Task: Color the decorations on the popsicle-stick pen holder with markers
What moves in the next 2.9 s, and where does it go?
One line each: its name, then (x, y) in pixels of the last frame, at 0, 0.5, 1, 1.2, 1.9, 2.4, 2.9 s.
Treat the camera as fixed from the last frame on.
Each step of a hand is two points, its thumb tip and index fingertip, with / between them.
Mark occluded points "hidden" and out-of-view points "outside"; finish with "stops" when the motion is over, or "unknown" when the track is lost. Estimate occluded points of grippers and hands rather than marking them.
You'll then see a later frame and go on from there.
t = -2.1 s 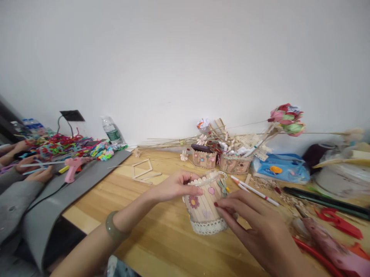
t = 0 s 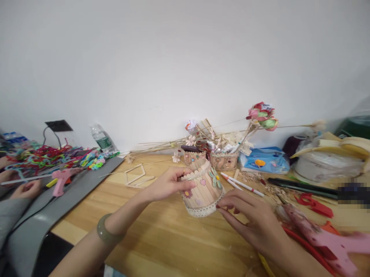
popsicle-stick pen holder with lace trim: (201, 189) (197, 183) (191, 182) stops
small dark red decoration: (217, 206) (216, 214) (220, 226) stops
left hand: (201, 185)/(197, 187) (195, 192)/(191, 198) (192, 195)/(188, 195) (195, 189)/(193, 184) (203, 185)/(211, 183) (220, 183)/(228, 182) (232, 176)/(238, 175)
right hand: (222, 207)/(218, 208) (221, 212)/(218, 217) (235, 200)/(237, 209) (257, 170)/(258, 173) (266, 157)/(268, 159) (248, 175)/(248, 182) (245, 178)/(243, 188)

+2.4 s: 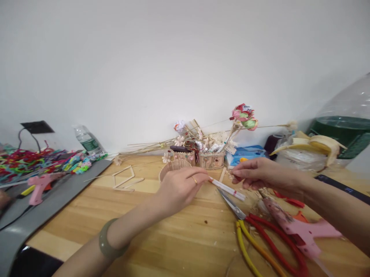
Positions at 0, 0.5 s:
left hand: (203, 181)/(210, 179) (216, 174)/(222, 173)
right hand: (230, 173)/(231, 178) (225, 176)/(225, 185)

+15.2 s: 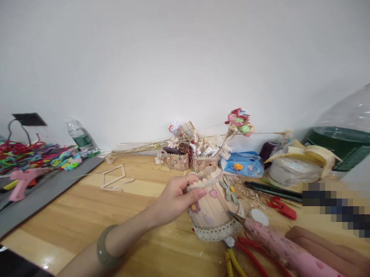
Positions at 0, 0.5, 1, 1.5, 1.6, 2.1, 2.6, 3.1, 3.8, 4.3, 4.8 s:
popsicle-stick pen holder with lace trim: (214, 205) (191, 179) (186, 177) (185, 179) (184, 178) (186, 182) (185, 185) (187, 184) (187, 186) (188, 184) (194, 183)
pink hot glue gun: hidden hidden (258, 235) (266, 237) stops
small dark red decoration: hidden (192, 229) (192, 229) (190, 228) (189, 229) (201, 196) (197, 190) (193, 189) (197, 193) (191, 191) (197, 197)
left hand: (210, 190)/(205, 196) (187, 172)/(186, 176) (184, 169)/(181, 176) (185, 170)/(186, 174) (185, 170)/(186, 174) (186, 171)/(186, 177) (188, 174)/(187, 180) (187, 173)/(185, 180) (188, 177)/(185, 185) (184, 173)/(183, 180) (186, 178)/(186, 183)

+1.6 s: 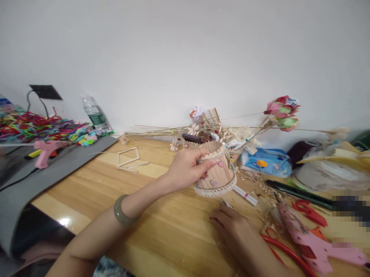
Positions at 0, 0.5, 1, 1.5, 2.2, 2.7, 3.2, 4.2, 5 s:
popsicle-stick pen holder with lace trim: (214, 170) (217, 174) (218, 178) (221, 177) (224, 180) (227, 178) (230, 177) (231, 177) (228, 177)
small dark red decoration: (210, 220) (243, 193) (236, 186) (236, 185) (240, 190) (239, 188) (240, 194) (243, 194) (243, 193)
left hand: (218, 161)/(215, 166) (220, 163)/(215, 169) (223, 166)/(219, 173) (224, 166)/(217, 172) (228, 171)/(218, 177) (225, 165)/(217, 172) (226, 171)/(221, 176) (227, 169)/(219, 175) (228, 171)/(220, 178)
right hand: (217, 215)/(209, 223) (254, 202)/(243, 193) (248, 196)/(237, 185) (251, 195)/(244, 185) (249, 197)/(243, 194) (272, 189)/(269, 182) (236, 189)/(260, 162) unknown

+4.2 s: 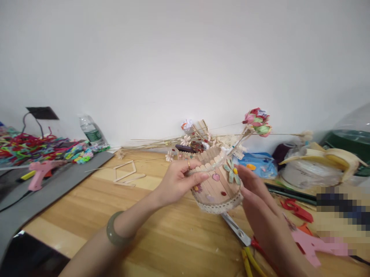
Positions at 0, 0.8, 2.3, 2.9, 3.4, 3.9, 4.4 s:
popsicle-stick pen holder with lace trim: (216, 181) (213, 182) (212, 183) (201, 179) (202, 183) (207, 172) (217, 179)
small dark red decoration: (223, 194) (225, 194) (226, 194) (203, 185) (213, 192) (204, 179) (204, 191)
left hand: (210, 174)/(206, 180) (212, 176)/(207, 183) (211, 175)/(208, 181) (199, 165)/(191, 168) (205, 172)/(202, 177) (194, 162)/(191, 165) (189, 171)/(190, 171)

